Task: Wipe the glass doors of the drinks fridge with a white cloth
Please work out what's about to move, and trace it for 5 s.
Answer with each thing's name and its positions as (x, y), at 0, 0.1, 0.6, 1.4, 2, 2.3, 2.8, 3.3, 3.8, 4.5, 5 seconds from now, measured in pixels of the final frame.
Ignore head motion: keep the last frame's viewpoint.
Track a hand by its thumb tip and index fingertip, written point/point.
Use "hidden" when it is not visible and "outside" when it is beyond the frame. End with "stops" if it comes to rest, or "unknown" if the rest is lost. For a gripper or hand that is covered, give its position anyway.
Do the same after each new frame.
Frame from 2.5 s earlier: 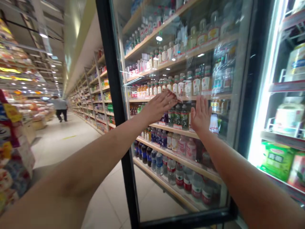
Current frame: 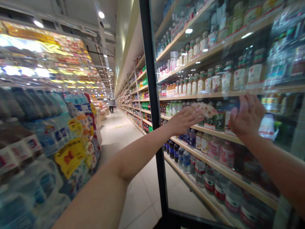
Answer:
white patterned cloth: (205, 110) (200, 112) (198, 118) (194, 84) (214, 132) (193, 81) (196, 81) (199, 81) (219, 99) (197, 98) (192, 95)
left hand: (187, 118)/(199, 113) (187, 117)/(199, 113) (185, 124)/(197, 122) (187, 105)/(198, 96) (197, 129)/(208, 126) (187, 105)/(198, 96) (192, 105)/(203, 96) (193, 103)/(206, 93) (199, 110)/(215, 103) (180, 108)/(183, 92) (182, 107)/(181, 93)
right hand: (233, 109)/(242, 94) (234, 101)/(243, 87) (234, 88)/(240, 72) (235, 89)/(241, 72) (234, 89)/(241, 73) (234, 89)/(241, 73) (236, 88)/(241, 72) (235, 88)/(239, 72) (236, 89)/(238, 74) (194, 110)/(189, 101) (198, 103)/(190, 93)

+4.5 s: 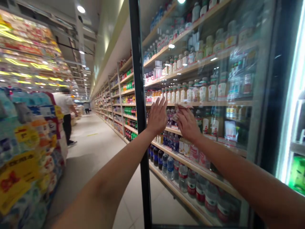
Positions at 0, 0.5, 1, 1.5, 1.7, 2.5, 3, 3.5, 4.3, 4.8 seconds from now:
white patterned cloth: (181, 107) (177, 104) (191, 81) (181, 78) (173, 84) (176, 76) (186, 82) (178, 100) (192, 99) (202, 86)
left hand: (166, 116)/(170, 101) (168, 115)/(168, 102) (168, 115)/(166, 103) (167, 115)/(165, 102) stops
right hand: (179, 118)/(175, 110) (182, 112)/(175, 103) (189, 96)/(187, 86) (181, 95)/(177, 86) (179, 95)/(172, 86) (180, 92)/(172, 81) (188, 97)/(181, 86) (189, 105)/(179, 96) (198, 104)/(190, 94) (205, 98)/(199, 87)

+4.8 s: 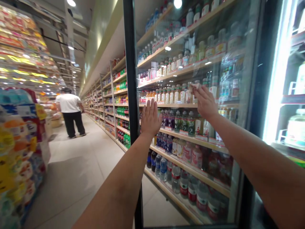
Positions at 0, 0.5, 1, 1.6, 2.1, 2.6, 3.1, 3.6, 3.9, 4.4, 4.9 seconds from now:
white patterned cloth: (194, 88) (215, 81) (213, 93) (233, 99) (236, 79) (200, 75) (172, 85) (155, 82) (146, 85) (161, 79) (171, 85)
right hand: (198, 100)/(192, 89) (207, 99)/(206, 88) (210, 106)/(208, 94) (230, 108)/(231, 97) (225, 92)/(228, 81) (198, 87)/(197, 76) (173, 92)/(168, 81) (163, 92)/(154, 82) (155, 93)/(145, 86) (166, 93)/(157, 83) (175, 98)/(167, 88)

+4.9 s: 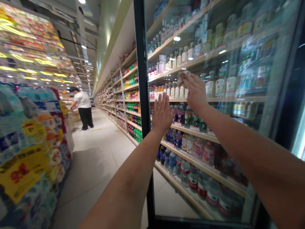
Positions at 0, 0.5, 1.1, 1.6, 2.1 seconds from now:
white patterned cloth: (183, 76) (183, 94) (204, 72) (207, 74) (193, 92)
right hand: (187, 90)/(178, 80) (193, 99)/(182, 90) (205, 90)/(196, 79) (207, 91)/(200, 78) (199, 103)/(189, 91)

